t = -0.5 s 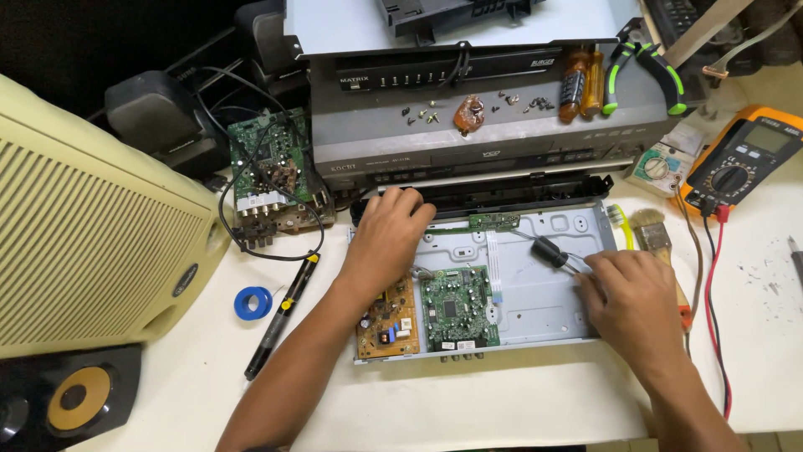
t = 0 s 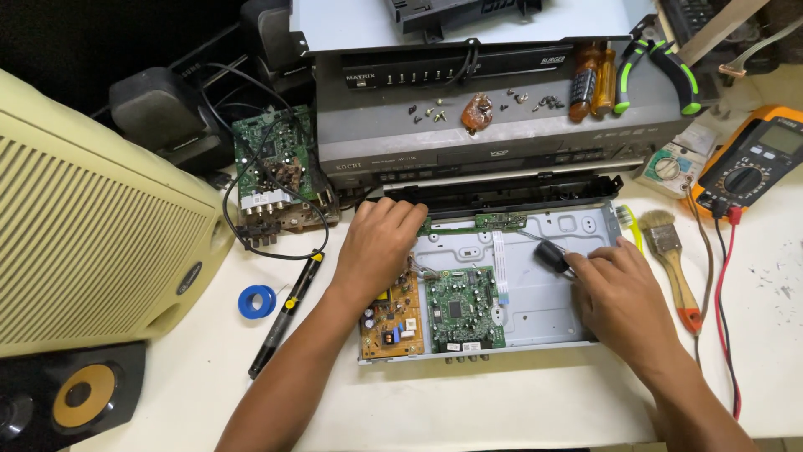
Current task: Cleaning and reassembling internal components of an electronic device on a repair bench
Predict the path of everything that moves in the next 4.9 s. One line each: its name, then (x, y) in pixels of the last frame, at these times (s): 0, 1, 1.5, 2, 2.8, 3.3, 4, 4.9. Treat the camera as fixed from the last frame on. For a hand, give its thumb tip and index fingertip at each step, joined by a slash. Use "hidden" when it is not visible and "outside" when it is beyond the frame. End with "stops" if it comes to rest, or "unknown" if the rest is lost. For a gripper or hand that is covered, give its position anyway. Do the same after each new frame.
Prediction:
black-handled screwdriver: (557, 260) (536, 265) (536, 265) (536, 265) (536, 265) (536, 265) (536, 265) (553, 231)
narrow green circuit board with ribbon cable: (479, 225) (476, 226) (472, 229) (475, 241) (479, 245) stops
left hand: (396, 228)/(422, 210) (399, 231)/(419, 213) (408, 231)/(410, 212) (419, 248)/(422, 226) (420, 249)/(421, 241) (420, 247)/(420, 241) (421, 251)/(421, 239) (438, 276)/(425, 242)
right hand: (582, 277)/(568, 256) (530, 237)/(516, 216) (528, 228)/(520, 211) (533, 227)/(529, 229) (535, 229)/(529, 233) (540, 226)/(535, 226) (575, 260)/(548, 234) (575, 246)/(558, 220)

